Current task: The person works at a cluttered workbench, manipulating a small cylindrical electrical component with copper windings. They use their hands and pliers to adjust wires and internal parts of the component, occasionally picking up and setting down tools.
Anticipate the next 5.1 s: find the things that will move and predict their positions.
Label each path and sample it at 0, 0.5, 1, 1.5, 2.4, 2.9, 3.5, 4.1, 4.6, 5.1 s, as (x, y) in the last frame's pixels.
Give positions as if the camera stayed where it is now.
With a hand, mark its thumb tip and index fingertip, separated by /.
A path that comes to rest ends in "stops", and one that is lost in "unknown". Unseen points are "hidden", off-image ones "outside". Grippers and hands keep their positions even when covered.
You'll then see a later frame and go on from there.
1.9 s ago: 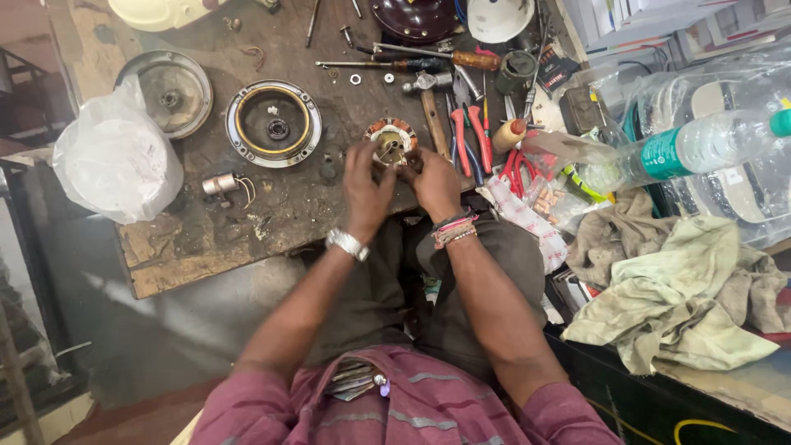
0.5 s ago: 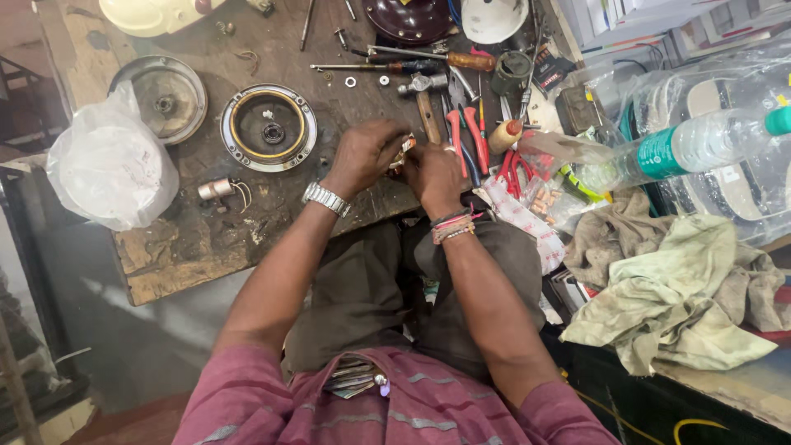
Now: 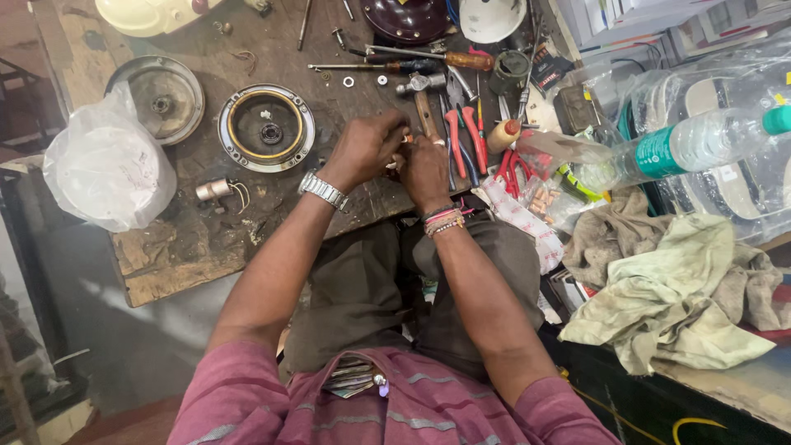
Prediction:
small stator with copper windings: (399, 153) (388, 149) (382, 147) (383, 150) (390, 150) (384, 149) (390, 151) (380, 154) stops
left hand: (405, 131)/(403, 124) (381, 114)/(377, 108) (369, 106)/(369, 103) (383, 105)/(385, 97) (387, 133)/(390, 122) (378, 127)/(376, 119) (388, 127)/(389, 118) (373, 127)/(363, 112) (380, 140)/(377, 122) (365, 131)/(364, 122)
right hand: (400, 158)/(402, 152) (402, 158)/(403, 147) (395, 152)/(398, 144) (395, 153)/(400, 145) (398, 146)/(405, 136) (404, 146)/(403, 129) (402, 146)/(401, 142) (394, 152)/(393, 135) (388, 146)/(388, 130) (385, 152)/(387, 146)

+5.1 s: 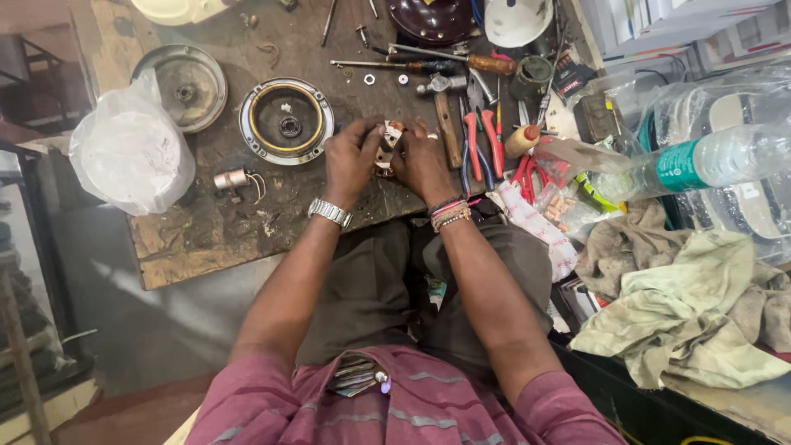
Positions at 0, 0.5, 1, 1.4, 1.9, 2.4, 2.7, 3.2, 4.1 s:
small stator with copper windings: (388, 151) (398, 155) (397, 158) (402, 150) (401, 153) (399, 161) (401, 157) (398, 177) (397, 198)
left hand: (379, 131)/(378, 122) (398, 137)/(400, 126) (403, 142)/(405, 129) (410, 138)/(406, 116) (405, 135)/(399, 130) (398, 138)/(395, 127) (397, 138)/(397, 126) (403, 155)/(407, 141) (401, 176)/(398, 166)
right hand: (397, 153)/(399, 146) (401, 149)/(399, 142) (404, 154)/(402, 147) (404, 152)/(410, 138) (402, 150)/(403, 140) (403, 151)/(403, 141) (404, 153)/(405, 143) (398, 183)/(400, 168) (398, 199)/(400, 177)

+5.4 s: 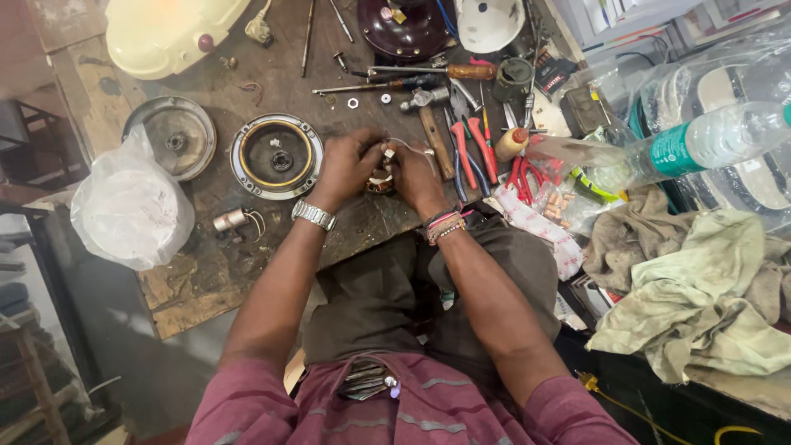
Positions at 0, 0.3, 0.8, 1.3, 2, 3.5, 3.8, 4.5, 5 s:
left hand: (385, 147)/(384, 134) (389, 141)/(381, 136) (392, 137)/(384, 129) (390, 148)/(391, 142) (395, 154)/(398, 141) (392, 149)/(391, 141) (394, 155)/(394, 144) stops
right hand: (393, 166)/(388, 147) (390, 169)/(394, 154) (397, 165)/(394, 152) (403, 165)/(402, 152) (390, 161)/(393, 142) (400, 160)/(401, 153) (419, 161)/(407, 146) (412, 155)/(408, 143) (407, 155)/(407, 145)

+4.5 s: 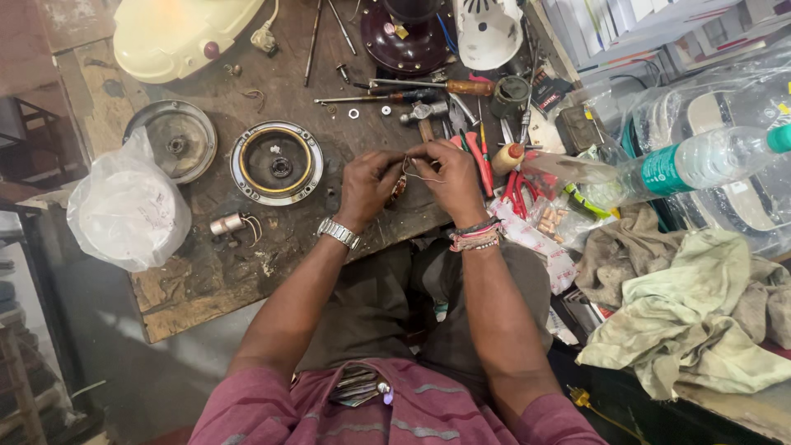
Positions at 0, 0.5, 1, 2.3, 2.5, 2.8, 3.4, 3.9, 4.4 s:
left hand: (400, 165)/(402, 157) (400, 163)/(401, 153) (396, 151)/(400, 151) (405, 166)/(402, 155) (403, 169)/(402, 158) (404, 157)/(400, 161) (407, 171)/(405, 175) (404, 168)/(404, 159) (401, 167)/(402, 159)
right hand: (415, 163)/(412, 151) (410, 163)/(410, 153) (410, 163)/(413, 155) (417, 161)/(408, 171) (420, 162)/(411, 169) (414, 177)/(415, 165) (407, 150)/(405, 134) (430, 162)/(434, 171) (501, 111)/(547, 94)

